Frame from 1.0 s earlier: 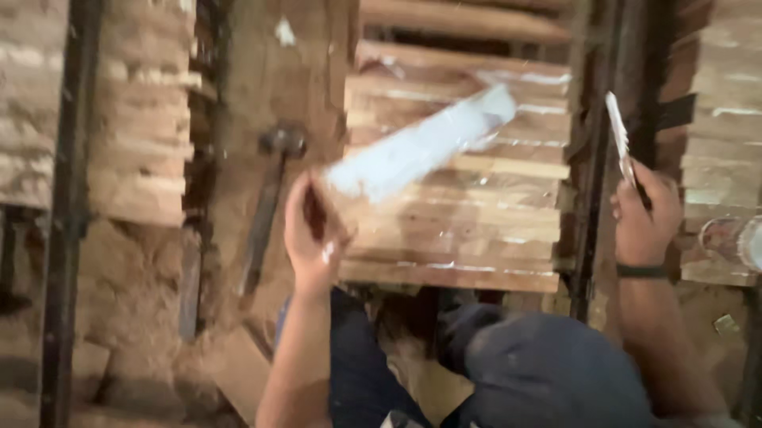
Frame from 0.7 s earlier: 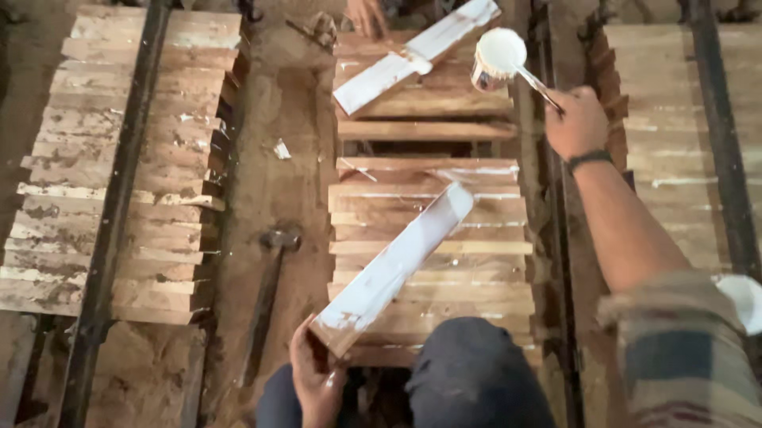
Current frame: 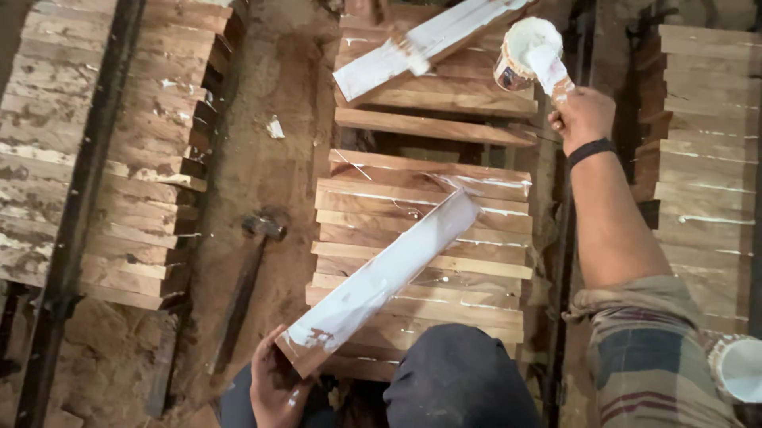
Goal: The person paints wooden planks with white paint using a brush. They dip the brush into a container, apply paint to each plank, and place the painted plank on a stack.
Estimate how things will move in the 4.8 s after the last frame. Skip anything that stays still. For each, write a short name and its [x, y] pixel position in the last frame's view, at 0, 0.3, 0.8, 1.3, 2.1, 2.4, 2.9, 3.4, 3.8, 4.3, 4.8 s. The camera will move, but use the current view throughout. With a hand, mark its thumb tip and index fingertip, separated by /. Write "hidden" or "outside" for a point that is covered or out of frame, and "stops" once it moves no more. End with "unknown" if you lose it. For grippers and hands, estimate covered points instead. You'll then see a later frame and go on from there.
white-coated wooden plank: [379, 281] [376, 278] [374, 268] [371, 287] [362, 299] [368, 296] [374, 295] [373, 293] [375, 288] [375, 285] [374, 277]
wooden-handled paintbrush: [555, 81] [566, 105] [442, 264] [359, 351] [349, 362] [357, 363] [398, 309] [333, 329] [460, 273] [454, 286] [468, 265]
left hand: [312, 373]/[279, 330] [310, 364]/[275, 321] [305, 330]/[277, 278] [310, 352]/[294, 298] [314, 358]/[288, 307] [311, 355]/[288, 304] [317, 356]/[287, 307] [315, 355]/[288, 308] [311, 352]/[281, 306] [308, 352]/[284, 307] [299, 344]/[274, 300]
right hand: [563, 88]/[559, 91] [583, 115]/[576, 115] [469, 288]/[460, 276] [384, 371]/[371, 352] [376, 391]/[352, 378] [382, 385]/[364, 370] [408, 346]/[400, 325] [363, 373]/[349, 353] [461, 325]/[452, 298] [477, 327]/[467, 301] [484, 305]/[476, 281]

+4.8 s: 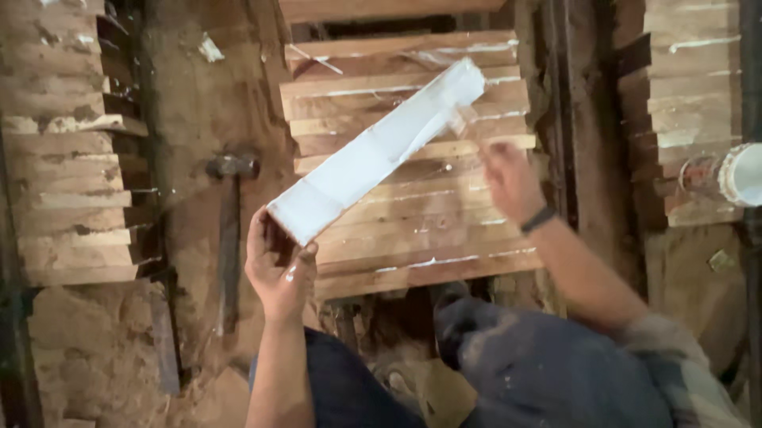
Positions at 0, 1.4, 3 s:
white-coated wooden plank: [376, 152] [380, 150] [411, 20]
left hand: [313, 243]/[270, 205] [310, 245]/[267, 207] [299, 5]/[299, 33]

